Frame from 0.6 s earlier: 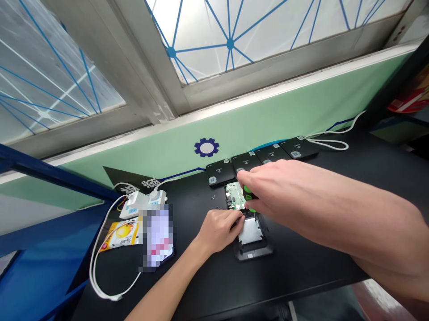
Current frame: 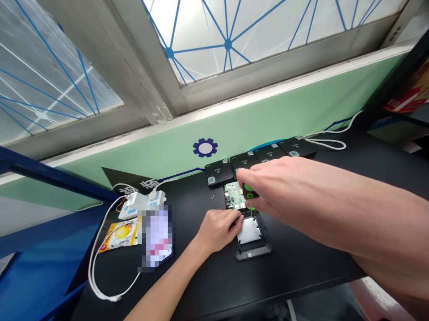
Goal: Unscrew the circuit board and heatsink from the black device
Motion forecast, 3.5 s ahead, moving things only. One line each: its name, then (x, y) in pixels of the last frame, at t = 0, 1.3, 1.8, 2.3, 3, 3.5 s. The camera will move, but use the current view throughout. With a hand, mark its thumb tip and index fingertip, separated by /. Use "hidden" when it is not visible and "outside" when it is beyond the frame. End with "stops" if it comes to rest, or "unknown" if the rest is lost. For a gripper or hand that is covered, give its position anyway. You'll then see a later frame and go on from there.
left hand: (240, 216)/(239, 223) (208, 201)/(205, 209) (214, 204)/(214, 210) (215, 206)/(215, 211) (217, 198)/(219, 212) (226, 206)/(225, 215)
right hand: (260, 192)/(256, 198) (268, 192)/(259, 203) (271, 197)/(260, 207) (270, 199)/(258, 205) (253, 200)/(253, 206) (251, 198)/(250, 206)

